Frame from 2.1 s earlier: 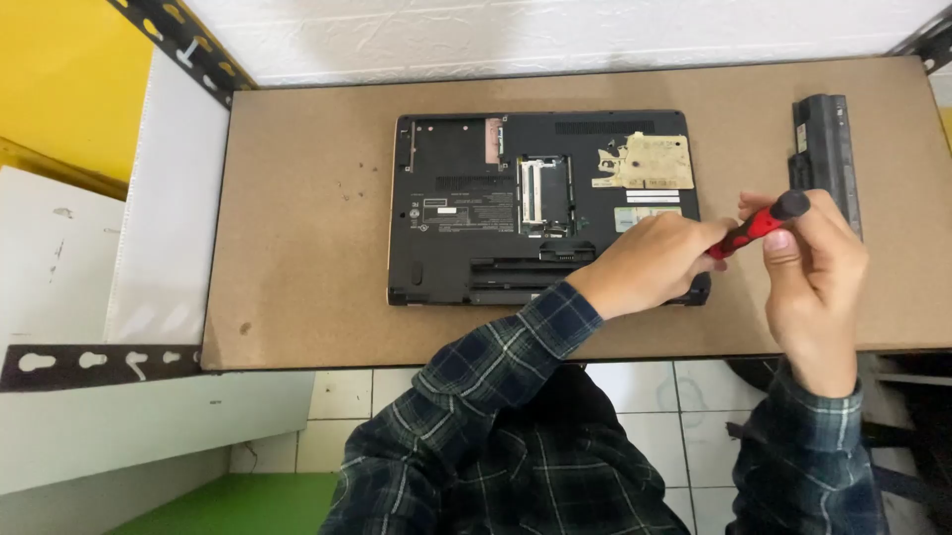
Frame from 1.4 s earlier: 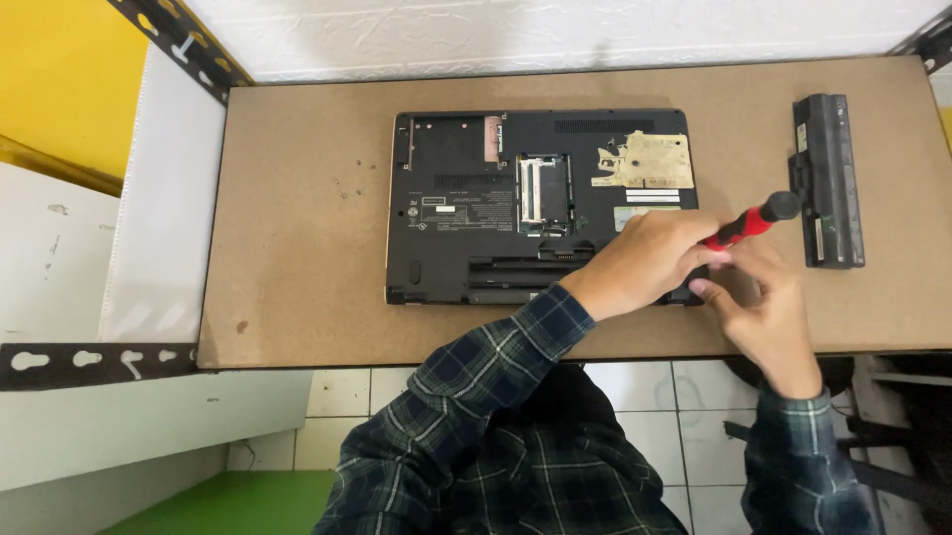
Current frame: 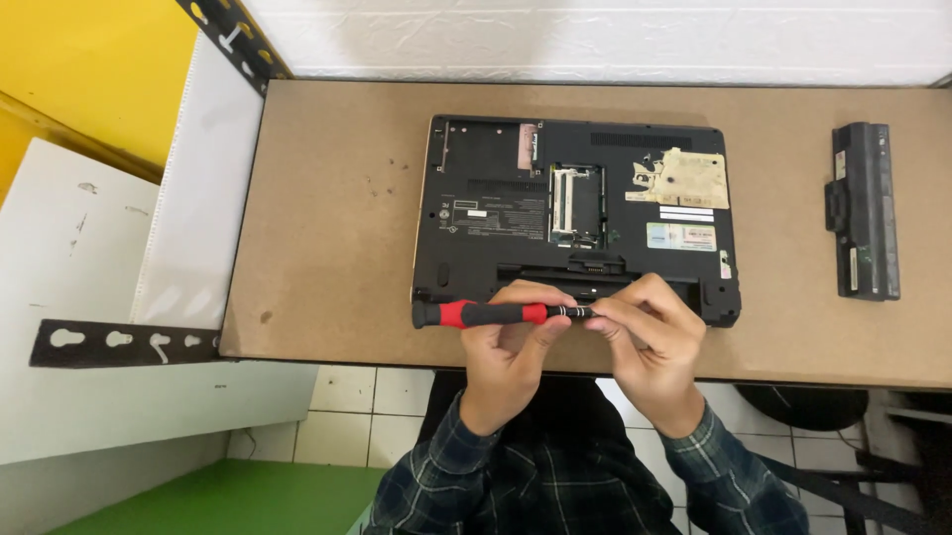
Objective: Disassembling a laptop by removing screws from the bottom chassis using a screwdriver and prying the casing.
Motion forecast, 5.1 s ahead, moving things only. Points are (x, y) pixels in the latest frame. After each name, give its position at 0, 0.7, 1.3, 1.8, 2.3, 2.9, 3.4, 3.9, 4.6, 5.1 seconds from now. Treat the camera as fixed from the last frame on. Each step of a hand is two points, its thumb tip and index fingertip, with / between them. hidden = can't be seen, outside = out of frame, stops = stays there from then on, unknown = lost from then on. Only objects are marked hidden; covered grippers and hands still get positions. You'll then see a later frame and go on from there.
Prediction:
red and black screwdriver: (503, 314) (505, 310) (489, 285) (323, 107) (312, 24) (511, 70) (511, 92) (536, 109) (365, 32) (391, 70)
left hand: (571, 313)/(563, 304) (583, 322)/(566, 308) (548, 299)/(542, 289) (348, 112)/(361, 116) (377, 47)/(362, 29) (540, 120)/(536, 114) (535, 135)/(536, 126) (547, 146)/(542, 144) (381, 35)/(387, 32) (426, 96)/(424, 100)
right hand: (583, 310)/(582, 310) (586, 315)/(596, 296) (587, 301)/(607, 269) (634, 212)/(636, 184) (728, 95)/(733, 85) (716, 113)/(711, 106) (705, 108)/(705, 109) (684, 123)/(684, 116) (485, 229)/(502, 169) (484, 224)/(500, 170)

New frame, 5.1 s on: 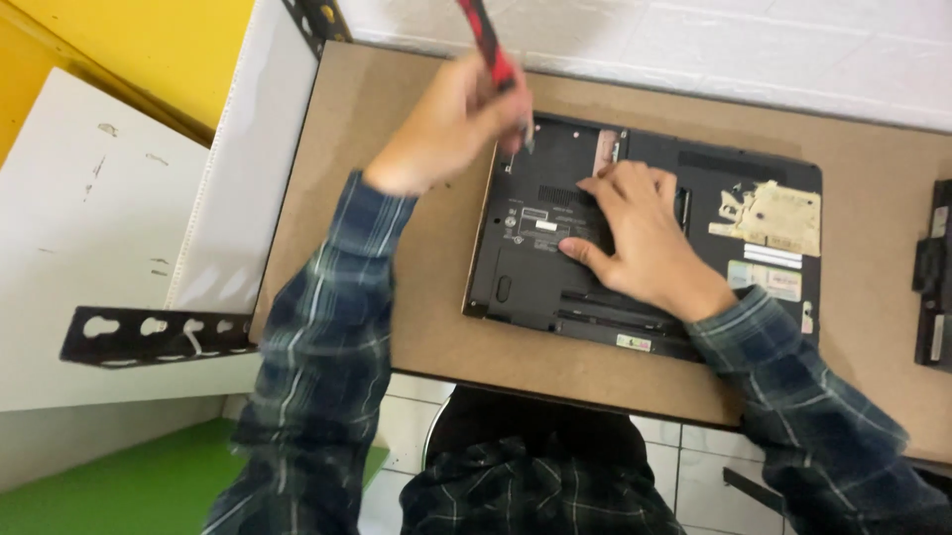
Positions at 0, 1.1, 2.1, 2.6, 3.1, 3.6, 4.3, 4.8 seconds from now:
red and black screwdriver: (495, 62) (385, 189) (464, 239) (481, 130) (475, 167) (462, 226) (476, 186) (494, 219)
black laptop: (647, 235) (647, 235) (652, 245) (657, 241) (658, 243) (650, 255) (650, 256) (668, 258)
left hand: (530, 98)/(526, 102) (426, 214)/(426, 208) (486, 279)/(471, 289) (499, 163)/(482, 176) (489, 194)/(478, 205) (481, 253)/(465, 269) (490, 222)/(481, 233) (514, 251)/(526, 224)
right hand: (560, 243)/(581, 184) (503, 331)/(497, 303) (757, 183)/(772, 170) (829, 246)/(816, 226) (781, 242)/(807, 231) (786, 212)/(786, 204) (770, 318)/(785, 279) (798, 281)/(804, 253)

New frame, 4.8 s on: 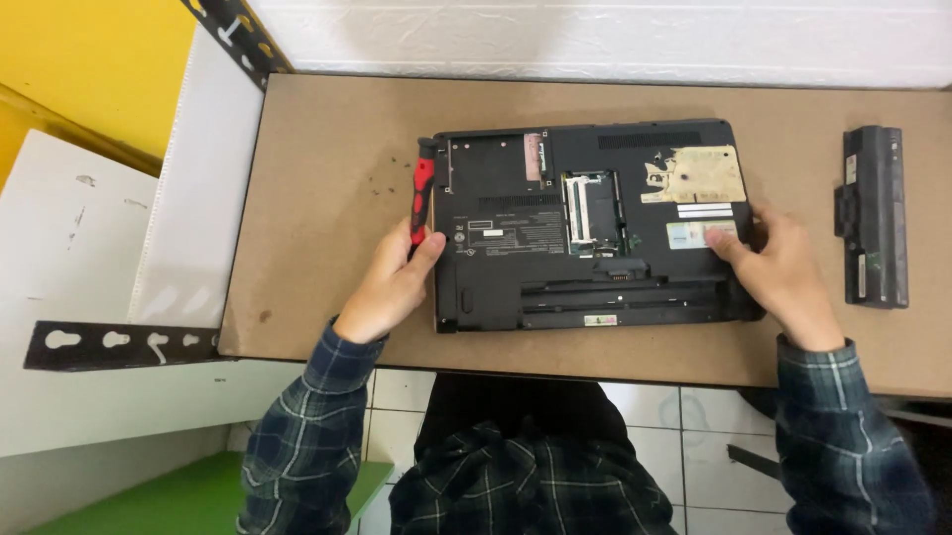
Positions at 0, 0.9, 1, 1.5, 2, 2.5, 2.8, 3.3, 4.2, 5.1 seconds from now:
red and black screwdriver: (421, 205) (446, 95) (446, 89) (421, 113) (394, 125) (396, 190) (383, 257) (465, 354) (647, 290) (431, 238)
black laptop: (595, 226) (596, 226) (596, 225) (595, 231) (584, 219) (581, 241) (559, 246) (555, 245) (583, 193) (586, 195)
left hand: (439, 231)/(455, 208) (451, 119)/(440, 144) (452, 116)/(438, 142) (430, 139)/(411, 164) (408, 151)/(390, 177) (408, 216)/(397, 242) (399, 283)/(401, 303) (484, 385)/(513, 351) (671, 308)/(695, 296) (442, 259)/(450, 231)
right hand: (710, 231)/(718, 206) (705, 324)/(747, 265) (705, 323)/(757, 245) (722, 309)/(762, 245) (720, 273)/(744, 209) (720, 250)/(719, 185) (698, 203)/(682, 151) (572, 101)/(546, 68) (537, 94)/(509, 71) (705, 269)/(723, 246)

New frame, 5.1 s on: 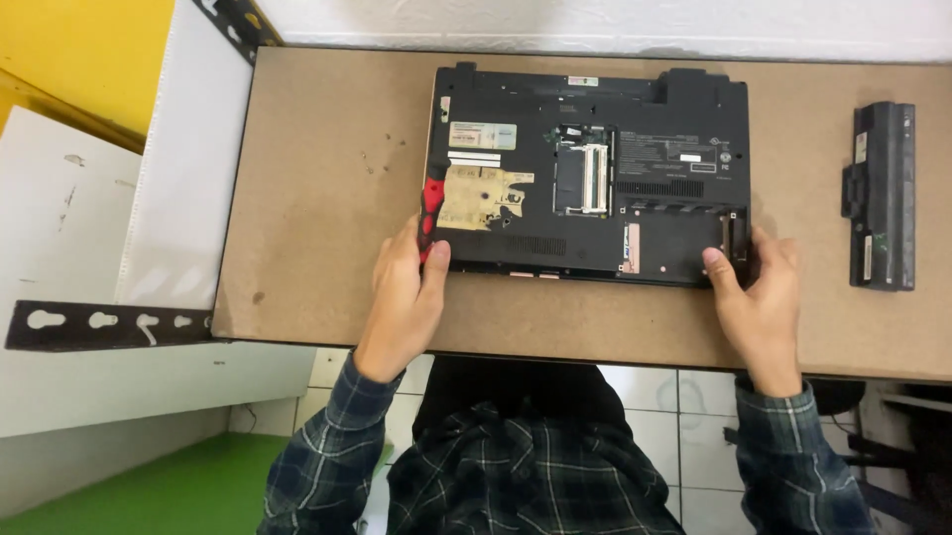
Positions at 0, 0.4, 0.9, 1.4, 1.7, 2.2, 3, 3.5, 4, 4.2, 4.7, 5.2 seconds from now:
red and black screwdriver: (428, 220) (532, 297) (513, 280) (473, 261) (431, 223) (424, 213) (377, 173) (409, 103) (409, 78) (474, 115) (466, 146) (462, 138)
left hand: (440, 241)/(449, 213) (520, 271)/(500, 267) (499, 273)/(490, 257) (474, 261)/(447, 264) (458, 249)/(419, 210) (450, 235)/(441, 237) (418, 207)/(392, 228) (430, 156)/(406, 165) (428, 83)/(464, 121) (509, 114)/(541, 147) (544, 172)/(546, 166) (537, 185)/(544, 174)
right hand: (710, 252)/(729, 229) (609, 296)/(608, 276) (578, 283)/(576, 241) (583, 278)/(586, 230) (718, 207)/(764, 180) (728, 236)/(747, 237) (725, 237)/(743, 231) (739, 192)/(748, 180) (700, 173)/(683, 151) (595, 205)/(591, 164) (569, 195)/(562, 197) (566, 218)/(548, 225)

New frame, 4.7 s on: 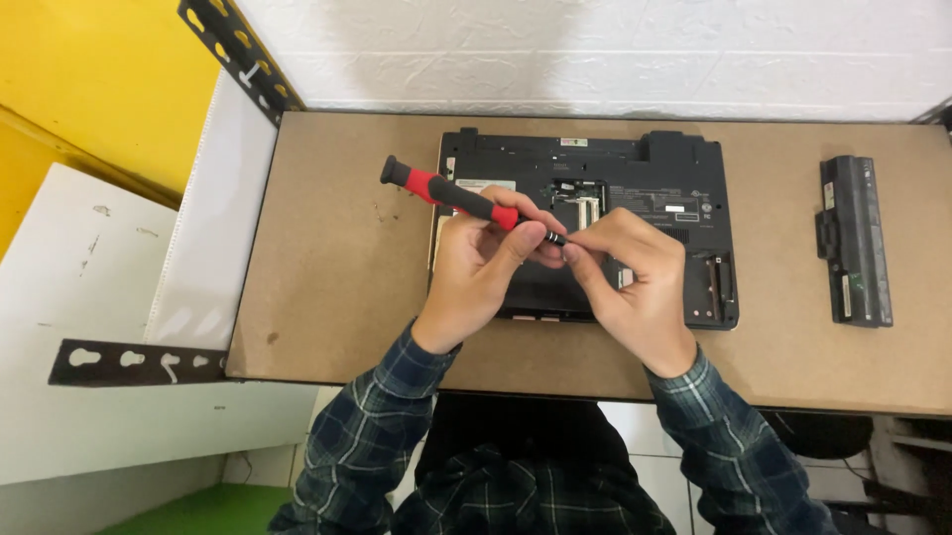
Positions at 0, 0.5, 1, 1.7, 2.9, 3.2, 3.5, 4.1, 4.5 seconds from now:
red and black screwdriver: (473, 202) (470, 197) (429, 211) (387, 178) (389, 167) (361, 175) (395, 187) (368, 143) (537, 99)
left hand: (541, 224)/(543, 219) (535, 236)/(541, 226) (523, 240)/(515, 232) (434, 192)/(435, 186) (401, 187)/(427, 184) (362, 181)/(397, 169) (418, 195)/(443, 179) (415, 155)/(411, 147) (566, 136)/(562, 136)
right hand: (563, 243)/(557, 245) (562, 264)/(546, 270) (548, 253)/(526, 273) (615, 242)/(615, 253) (573, 195)/(570, 189) (576, 194)/(572, 196) (522, 213)/(518, 205) (624, 159)/(623, 161) (765, 148)/(757, 142)

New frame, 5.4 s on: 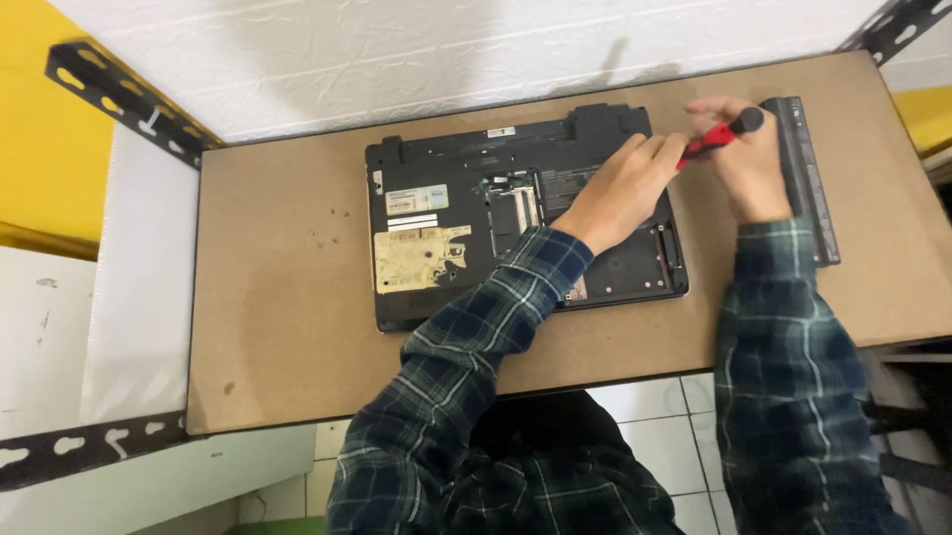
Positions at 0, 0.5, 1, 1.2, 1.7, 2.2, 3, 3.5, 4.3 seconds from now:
red and black screwdriver: (705, 144) (611, 100) (601, 99) (602, 100) (601, 105) (601, 112) (604, 115) (605, 116) (687, 144)
left hand: (647, 170)/(680, 158) (647, 135)/(642, 126) (652, 122)/(642, 122) (653, 125)/(642, 122) (656, 128)/(651, 117) (648, 122)/(638, 106) (654, 135)/(650, 129) (655, 135)/(653, 126) (672, 166)/(678, 142)
right hand: (698, 119)/(687, 109) (652, 162)/(648, 153) (670, 145)/(667, 152) (667, 143)/(667, 151) (667, 137)/(661, 161) (674, 134)/(666, 148) (671, 138)/(666, 153) (683, 131)/(692, 107) (718, 126)/(709, 122)

